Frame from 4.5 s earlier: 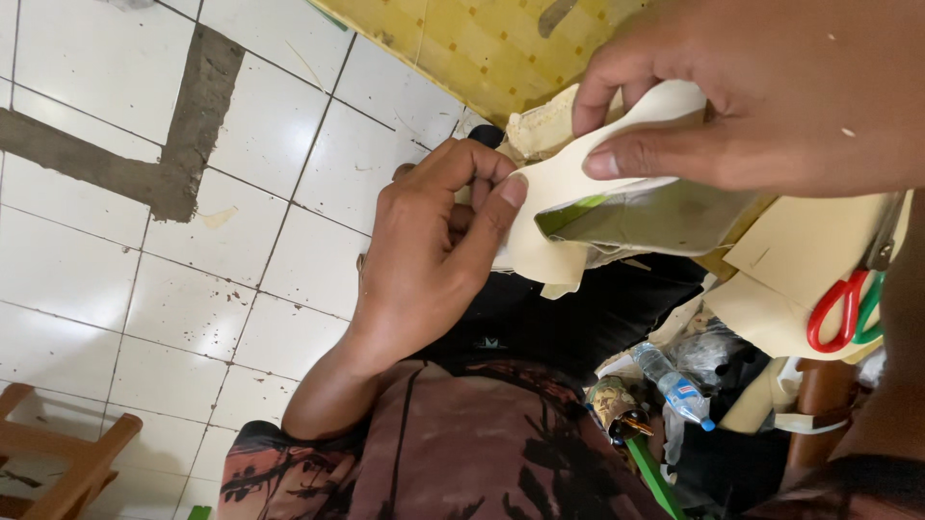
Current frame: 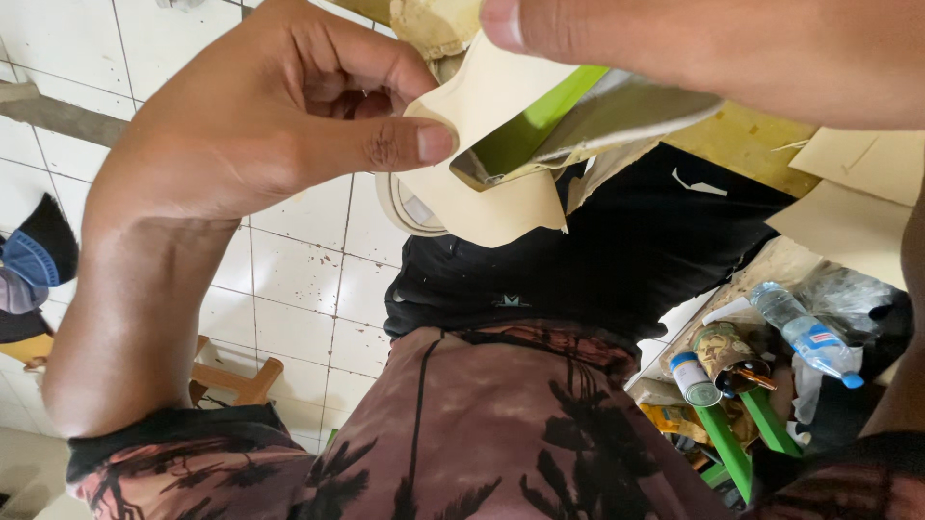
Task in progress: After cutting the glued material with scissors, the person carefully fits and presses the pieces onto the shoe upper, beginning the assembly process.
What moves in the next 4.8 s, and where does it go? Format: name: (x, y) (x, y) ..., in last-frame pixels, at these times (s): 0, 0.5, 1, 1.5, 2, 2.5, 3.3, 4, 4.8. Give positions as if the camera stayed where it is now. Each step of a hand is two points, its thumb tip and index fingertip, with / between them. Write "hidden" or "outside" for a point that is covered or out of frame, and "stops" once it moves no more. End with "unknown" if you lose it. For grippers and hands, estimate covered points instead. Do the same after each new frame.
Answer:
white sneaker with green insole: (578, 123) (575, 118) (552, 116) (544, 150) (516, 121) (638, 171) (632, 161) (605, 126) (616, 144)
cream U-shaped leather piece: (491, 104) (491, 93) (466, 94) (473, 111) (508, 178) (590, 277) (623, 268) (609, 245) (628, 259)
left hand: (456, 149)/(455, 165) (468, 132)/(463, 154) (438, 137)/(445, 151) (426, 158)/(440, 177) (465, 217)/(481, 242) (529, 294)/(546, 289) (571, 295)/(584, 283) (568, 283)/(588, 275) (578, 293)/(595, 292)

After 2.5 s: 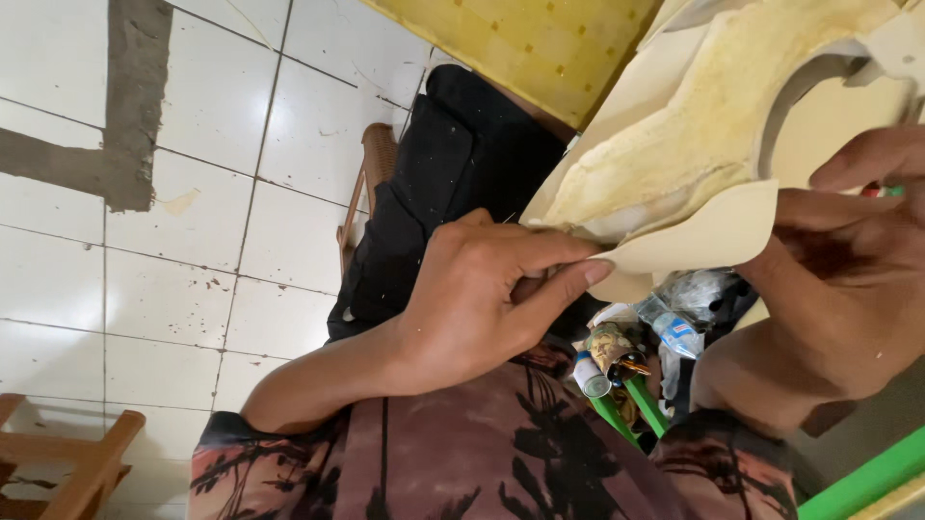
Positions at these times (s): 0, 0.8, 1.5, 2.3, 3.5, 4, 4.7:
white sneaker with green insole: (679, 166) (679, 157) (648, 129) (657, 144) (661, 130) (634, 130) (606, 235)
cream U-shaped leather piece: (658, 253) (669, 248) (649, 229) (669, 241) (668, 227) (642, 228) (566, 229)
left hand: (600, 272)/(607, 269) (617, 275)/(623, 265) (610, 265)/(622, 259) (624, 273)/(630, 273) (627, 277)/(636, 270) (625, 294)/(620, 269) (537, 266)/(557, 260)
right hand: (734, 220)/(763, 217) (674, 312)/(718, 260) (715, 225)/(693, 188) (714, 217)/(817, 240) (723, 186)/(770, 98) (689, 162)/(756, 83) (662, 136)/(689, 159)

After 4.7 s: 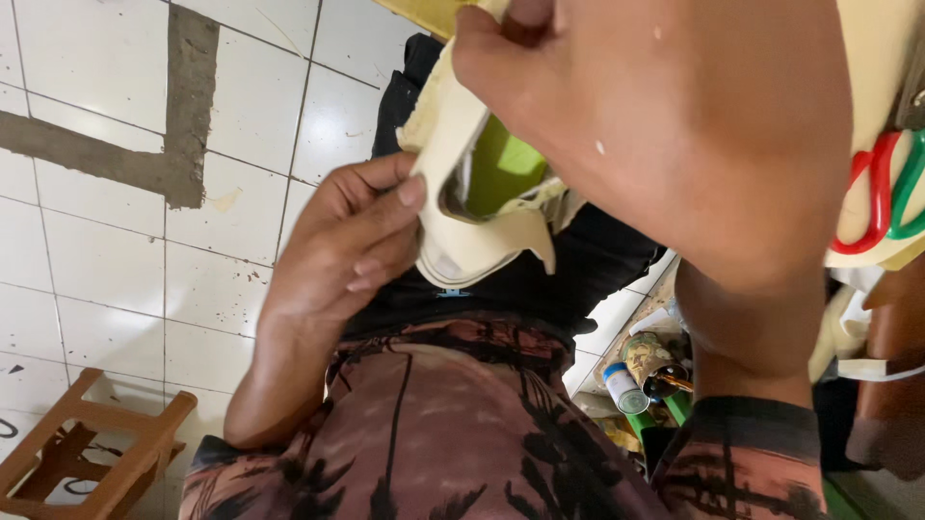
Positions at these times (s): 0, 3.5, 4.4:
white sneaker with green insole: (491, 166) (584, 18) outside
cream U-shaped leather piece: (445, 159) outside outside
left hand: (422, 202)/(452, 199) outside outside
right hand: (535, 49)/(560, 69) outside outside

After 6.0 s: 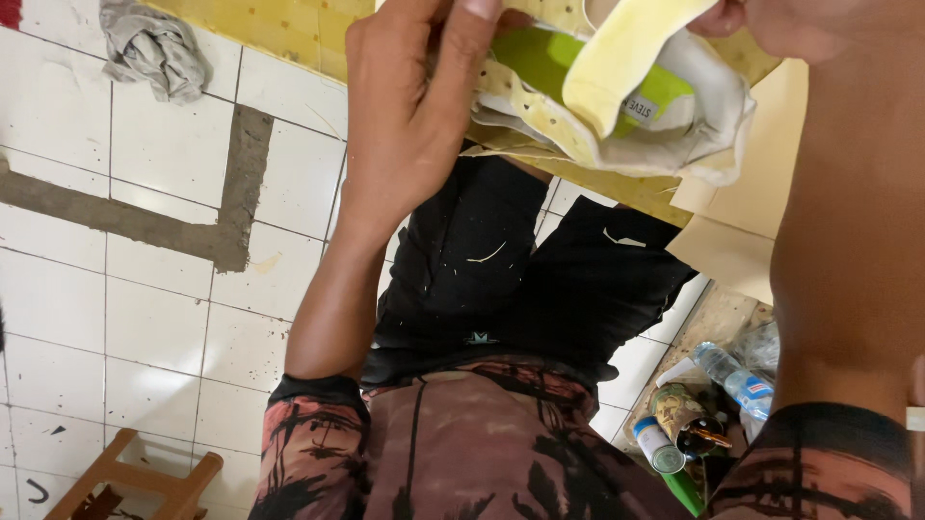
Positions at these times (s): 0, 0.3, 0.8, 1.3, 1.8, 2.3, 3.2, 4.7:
white sneaker with green insole: (593, 87) (599, 94) (589, 90) (568, 97) (549, 86) (542, 84) (533, 102) (528, 91)
cream U-shaped leather piece: (614, 51) (512, 70) (507, 8) (525, 8) (518, 4) (516, 6) (507, 126) (483, 22)
left hand: outside/(506, 17) (485, 77)/(472, 42) (489, 45)/outside (474, 42)/(490, 25) (457, 34)/(487, 30) (453, 36)/(477, 28) (419, 169)/(424, 152) (445, 97)/(431, 71)
right hand: (716, 11)/outside outside/(543, 38) (655, 195)/(680, 159) (636, 107)/(681, 59) (621, 56)/(642, 41) (616, 47)/(637, 44) (614, 213)/(652, 190) (596, 66)/(588, 22)

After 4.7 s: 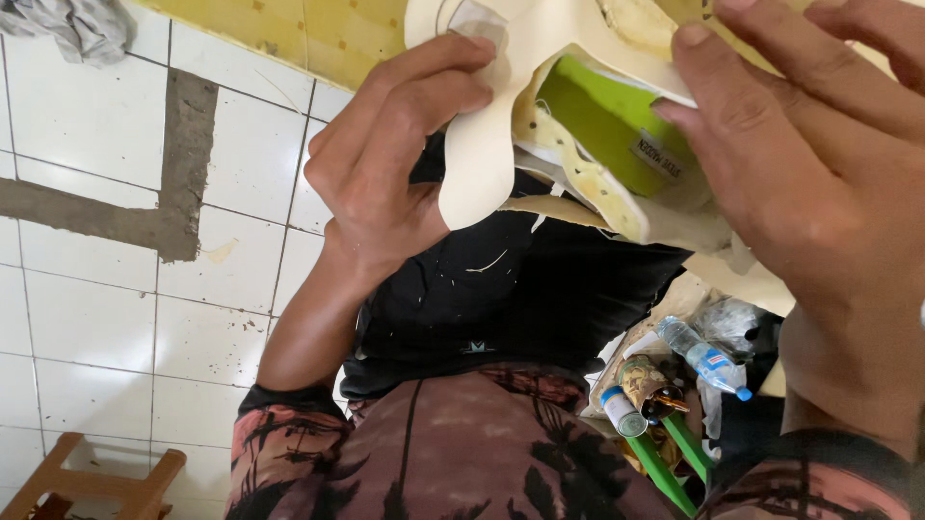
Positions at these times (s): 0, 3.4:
white sneaker with green insole: (600, 123) (617, 147)
cream U-shaped leather piece: (549, 32) (565, 106)
left hand: (504, 133)/(480, 93) (430, 36)/(484, 107)
right hand: (673, 89)/(683, 41) (651, 113)/(649, 63)

